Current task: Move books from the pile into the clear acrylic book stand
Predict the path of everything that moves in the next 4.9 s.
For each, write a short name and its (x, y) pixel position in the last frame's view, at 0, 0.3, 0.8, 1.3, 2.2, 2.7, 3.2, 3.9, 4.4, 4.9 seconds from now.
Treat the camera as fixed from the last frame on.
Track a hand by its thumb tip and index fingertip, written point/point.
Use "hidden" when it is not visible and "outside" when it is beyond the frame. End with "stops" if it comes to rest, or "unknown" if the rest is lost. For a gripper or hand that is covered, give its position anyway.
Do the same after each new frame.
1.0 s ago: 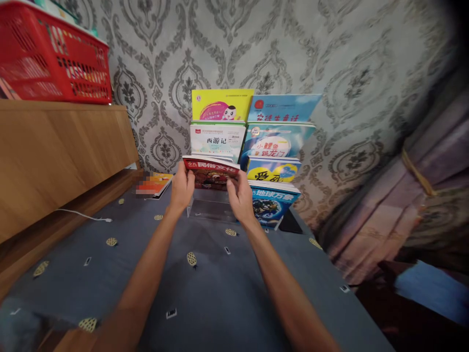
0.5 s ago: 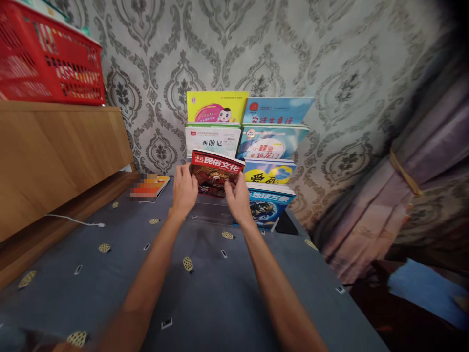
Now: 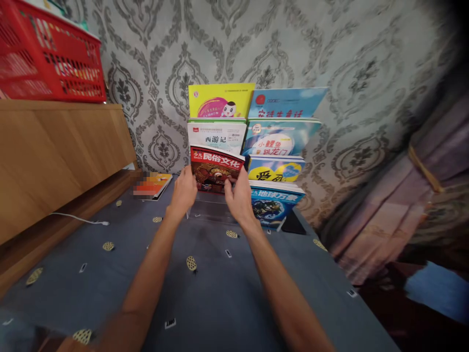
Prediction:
right hand: (227, 180)/(238, 157) (225, 180)/(235, 158) (221, 183)/(231, 160) (223, 185)/(228, 168) (222, 186)/(226, 171) (222, 187)/(226, 172) (220, 188)/(227, 173) (223, 187)/(224, 176) stops

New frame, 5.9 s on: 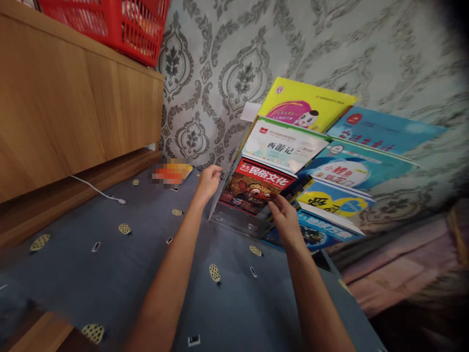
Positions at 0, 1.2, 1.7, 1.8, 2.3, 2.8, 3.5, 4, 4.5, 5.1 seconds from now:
orange and yellow book: (171, 173) (174, 171) (171, 171) (172, 172) (172, 172) (173, 179) (171, 182) (170, 184) (172, 184) (168, 210)
left hand: (217, 175)/(223, 170) (184, 183)/(181, 176) (181, 181)/(176, 178) (181, 181)/(176, 180) (180, 182)/(175, 183) (179, 194)/(174, 191) (171, 190)/(166, 182) (173, 192)/(162, 185) (176, 189)/(164, 178) (166, 203)/(159, 200)

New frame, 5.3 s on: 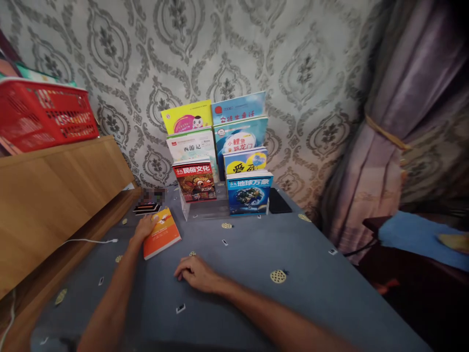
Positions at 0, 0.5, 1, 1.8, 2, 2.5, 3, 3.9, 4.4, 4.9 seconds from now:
orange and yellow book: (160, 233) (173, 248) (198, 266) (247, 270) (250, 268) (251, 269) (254, 280) (269, 324) (268, 324) (271, 285)
left hand: (156, 216)/(154, 216) (164, 230)/(160, 230) (175, 252)/(171, 252) (219, 263)/(219, 258) (217, 260)/(221, 249) (218, 261)/(219, 247) (222, 262)/(225, 250) (233, 273)/(243, 268) (241, 274)/(247, 268) (245, 238)/(248, 235)

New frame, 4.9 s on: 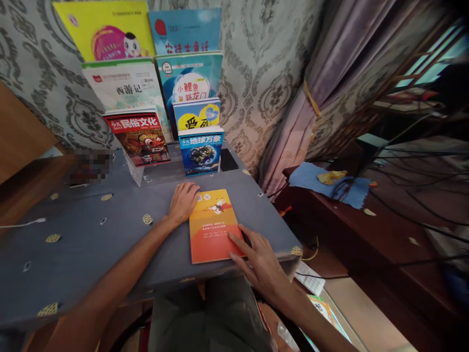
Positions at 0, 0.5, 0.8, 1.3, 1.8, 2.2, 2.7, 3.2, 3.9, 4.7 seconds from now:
orange and yellow book: (215, 225) (215, 225) (215, 225) (215, 224) (214, 224) (215, 227) (218, 229) (219, 187) (211, 181) (210, 199)
left hand: (197, 193)/(201, 190) (191, 201)/(196, 199) (191, 202)/(196, 199) (190, 202)/(195, 200) (191, 202)/(196, 200) (190, 204)/(197, 200) (194, 204)/(200, 203) (185, 194)/(198, 193) (187, 184)/(198, 188) (188, 185)/(194, 190)
right hand: (233, 251)/(228, 234) (194, 212)/(191, 198) (215, 205)/(213, 192) (220, 217)/(216, 200) (227, 257)/(226, 223) (230, 260)/(225, 231) (235, 267)/(228, 235) (235, 184)/(228, 185) (227, 178)/(221, 184) (223, 183)/(218, 187)

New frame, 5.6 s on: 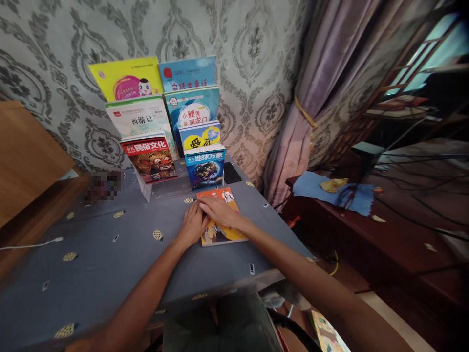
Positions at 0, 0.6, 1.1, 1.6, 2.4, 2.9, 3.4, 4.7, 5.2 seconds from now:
orange and yellow book: (220, 215) (221, 217) (220, 216) (207, 220) (202, 220) stops
left hand: (208, 215)/(207, 205) (208, 215)/(207, 204) (208, 215)/(206, 204) (207, 208)/(205, 205) (227, 216)/(222, 201) (227, 211)/(225, 201) (226, 210)/(224, 202) (225, 218)/(223, 207) (223, 225)/(223, 210)
right hand: (202, 204)/(196, 201) (220, 198)/(217, 191) (227, 229)/(225, 215) (223, 235)/(214, 234) (239, 188)/(234, 194) (240, 190)/(234, 195) (241, 189)/(234, 194) (228, 209)/(226, 210) (217, 202)/(216, 203)

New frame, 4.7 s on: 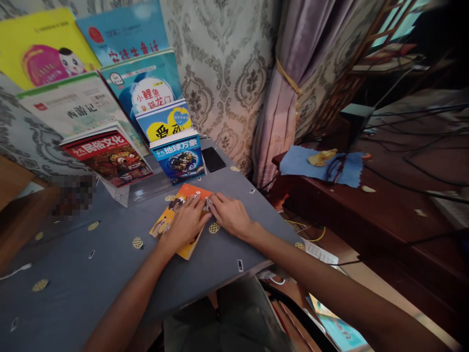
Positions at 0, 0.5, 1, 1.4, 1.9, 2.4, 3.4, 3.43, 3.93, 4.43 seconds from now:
left hand: (208, 213)/(206, 201) (206, 222)/(205, 204) (207, 250)/(205, 219) (205, 245)/(204, 221) (202, 242)/(204, 220) (203, 243)/(204, 221) (201, 238)/(204, 220) (201, 238)/(204, 220) (187, 227)/(186, 214) (178, 218)/(174, 204)
right hand: (210, 203)/(209, 203) (198, 197)/(199, 197) (199, 202)/(194, 194) (203, 218)/(196, 211) (205, 229)/(198, 215) (204, 245)/(197, 212) (193, 201)/(192, 187) (193, 201)/(192, 187) (198, 210)/(198, 193) (199, 237)/(202, 212)

